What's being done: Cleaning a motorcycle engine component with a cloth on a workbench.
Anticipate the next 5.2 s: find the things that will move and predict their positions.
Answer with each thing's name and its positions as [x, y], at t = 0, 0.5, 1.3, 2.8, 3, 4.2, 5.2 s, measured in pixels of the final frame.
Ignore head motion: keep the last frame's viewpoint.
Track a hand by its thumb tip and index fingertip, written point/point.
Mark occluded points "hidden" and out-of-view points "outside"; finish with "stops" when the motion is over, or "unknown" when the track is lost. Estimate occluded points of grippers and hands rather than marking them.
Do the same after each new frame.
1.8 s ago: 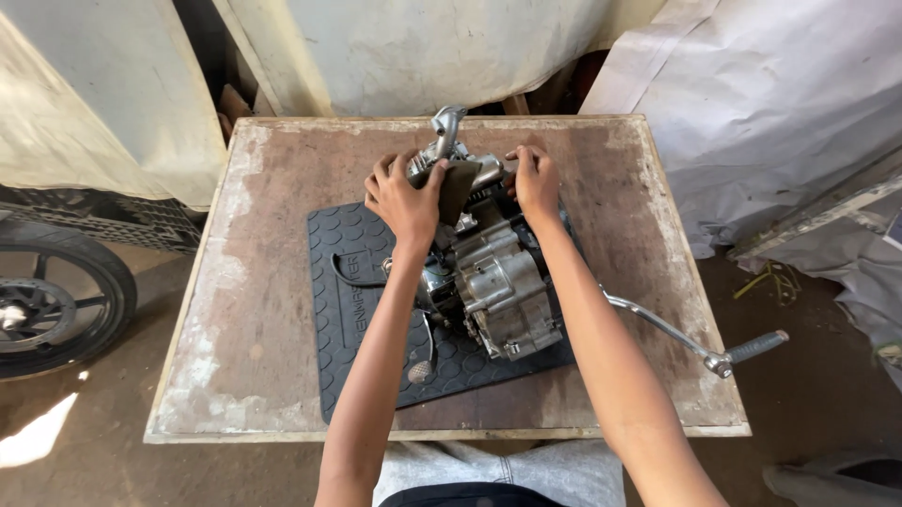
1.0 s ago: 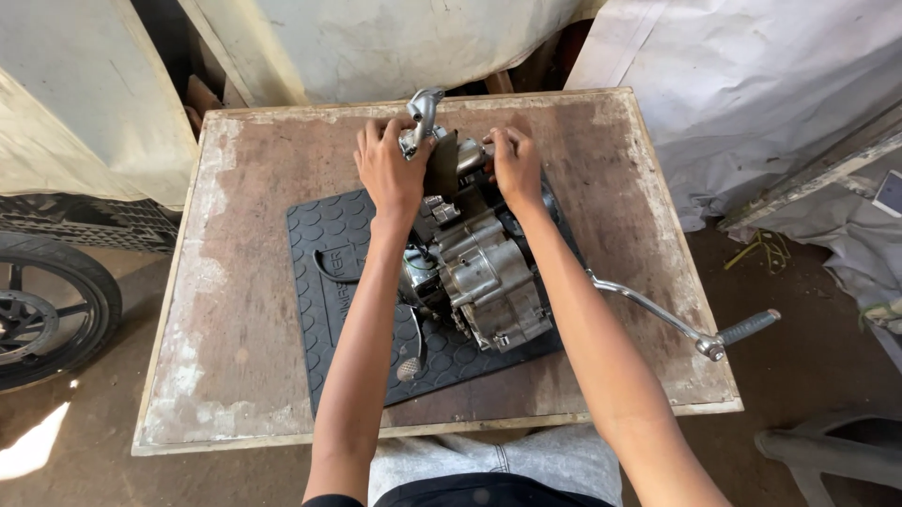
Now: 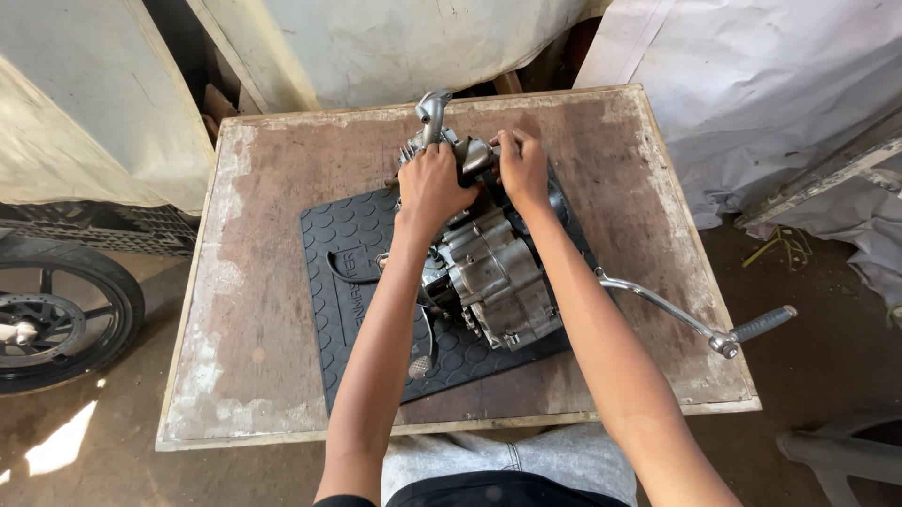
dark olive cloth: [464, 158] [461, 174] [468, 163] [447, 176] [453, 170] [462, 169] [464, 174]
left hand: [476, 194]/[445, 162] [450, 205]/[444, 153] [469, 189]/[456, 154] [459, 202]/[439, 159] [462, 197]/[439, 156] [482, 193]/[449, 151] [482, 213]/[451, 156]

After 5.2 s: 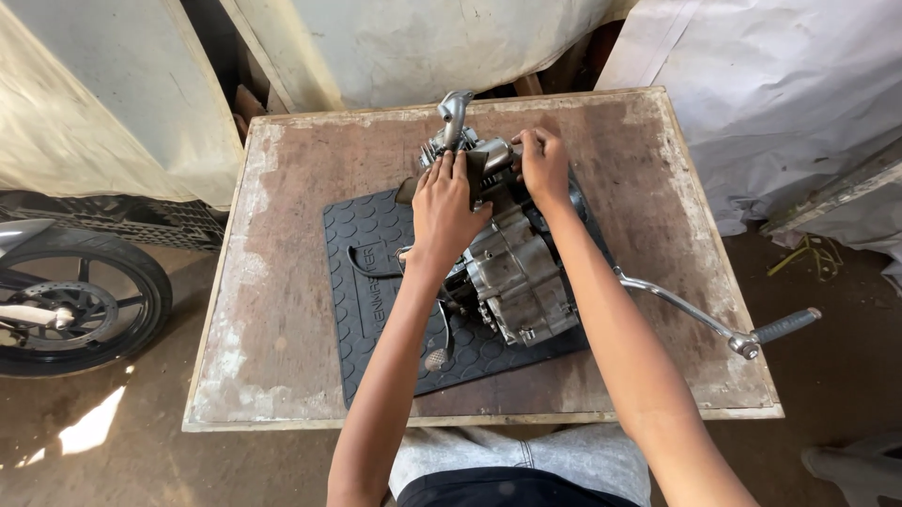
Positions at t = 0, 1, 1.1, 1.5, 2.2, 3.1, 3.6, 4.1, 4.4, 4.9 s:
dark olive cloth: [471, 170] [468, 168] [465, 167] [420, 184] [415, 192] [478, 144] [473, 138] [456, 141] [473, 140] [485, 153]
left hand: [487, 208]/[458, 153] [477, 189]/[457, 169] [478, 193]/[452, 159] [495, 199]/[469, 173] [486, 209]/[461, 159] [531, 163]/[542, 139] [441, 154]/[430, 118] [422, 165]/[424, 153] [425, 164]/[428, 161] [425, 164]/[433, 164]
right hand: [526, 133]/[513, 143] [530, 133]/[516, 142] [528, 135]/[515, 143] [530, 136]/[518, 147] [536, 133]/[517, 148] [589, 144]/[564, 153] [490, 154]/[474, 142] [462, 150]/[452, 152] [470, 178]/[451, 161] [483, 138]/[482, 139]

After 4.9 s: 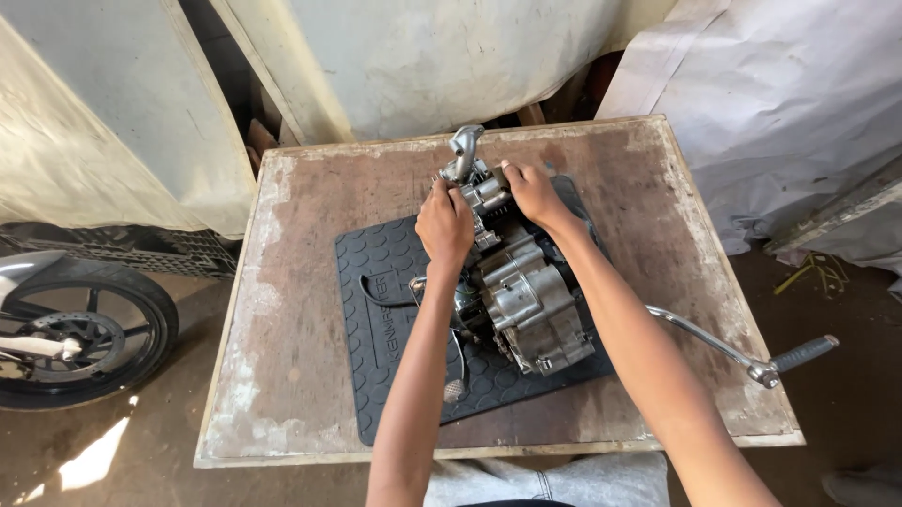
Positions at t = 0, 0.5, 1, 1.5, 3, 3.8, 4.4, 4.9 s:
dark olive cloth: [502, 177] [511, 195] [517, 205] [526, 210] [514, 207] [507, 207] [512, 213] [514, 218]
left hand: [445, 189]/[452, 189] [451, 189]/[448, 186] [452, 188]/[449, 191] [445, 188]/[442, 180] [447, 191]/[449, 194] [442, 186]/[441, 184] [434, 188]/[432, 179] [434, 192]/[442, 183]
right hand: [501, 164]/[498, 164] [519, 192]/[520, 191] [476, 212]/[500, 229] [503, 235]/[522, 223] [501, 218]/[499, 212] [473, 225]/[497, 212] [482, 249]/[501, 221] [487, 252]/[503, 226]

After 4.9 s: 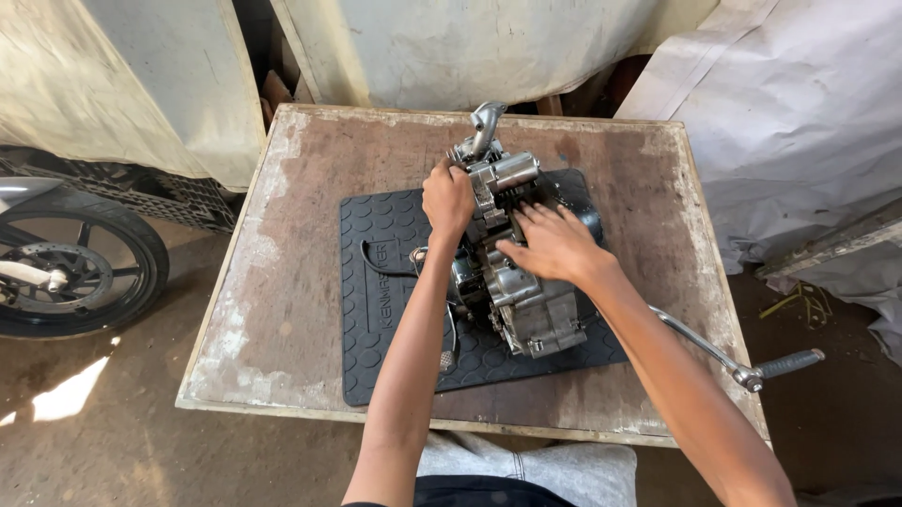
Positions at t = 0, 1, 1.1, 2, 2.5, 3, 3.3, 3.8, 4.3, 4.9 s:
dark olive cloth: [530, 208] [533, 210] [530, 209] [525, 205] [531, 211] [532, 190] [537, 204] [533, 197] [537, 217] [530, 193]
left hand: [451, 171]/[460, 164] [442, 176]/[461, 172] [443, 179]/[458, 176] [438, 186]/[458, 178] stops
right hand: [498, 239]/[517, 215] [499, 244]/[517, 215] [498, 246]/[517, 217] [494, 238]/[517, 216] [510, 236]/[519, 220] [516, 204]/[517, 200] [523, 231]/[521, 219] [504, 227]/[518, 204] [533, 246]/[533, 231] [499, 229]/[513, 209]

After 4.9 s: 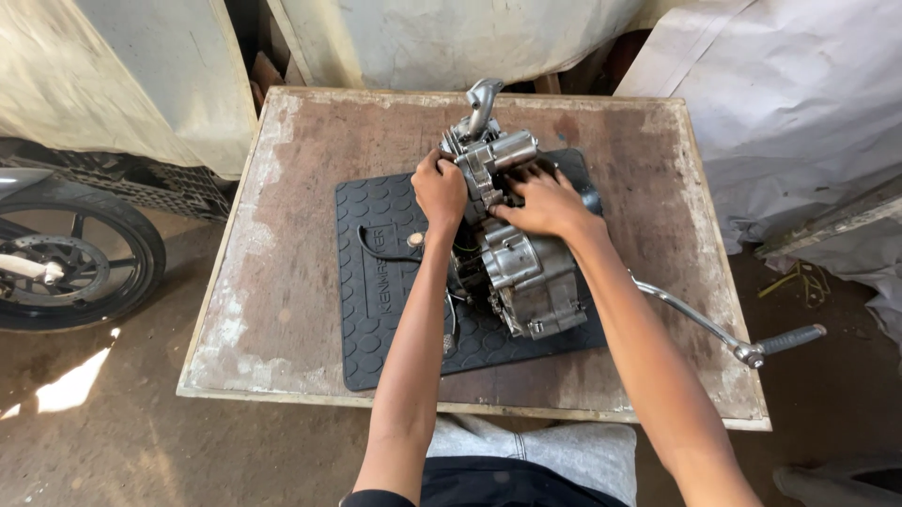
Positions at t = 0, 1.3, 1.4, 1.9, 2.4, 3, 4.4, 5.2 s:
right hand: [497, 209]/[510, 189] [526, 205]/[516, 190] [522, 203]/[516, 194] [516, 213]/[515, 208] [507, 214]/[522, 207] [499, 218]/[507, 219] [509, 218]/[517, 203] [480, 210]/[514, 172]

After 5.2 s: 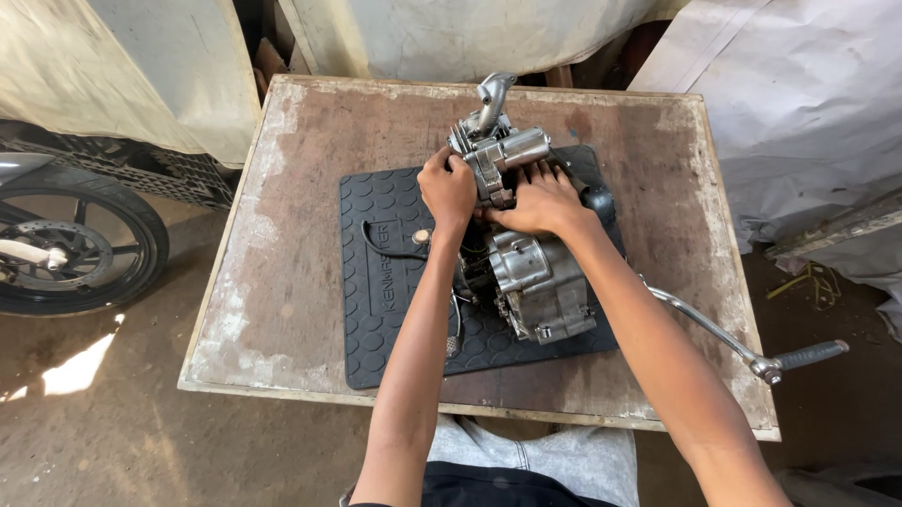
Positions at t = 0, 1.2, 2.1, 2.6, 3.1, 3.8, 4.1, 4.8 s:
dark olive cloth: [552, 169] [546, 196] [557, 188] [556, 164] [563, 186] [559, 152] [548, 173] [560, 158]
right hand: [487, 210]/[523, 170] [523, 222]/[538, 205] [563, 208]/[560, 195] [535, 175]/[542, 167] [565, 216]/[563, 202] [529, 174]/[537, 160] [546, 200]/[538, 185] [556, 179]/[554, 171]

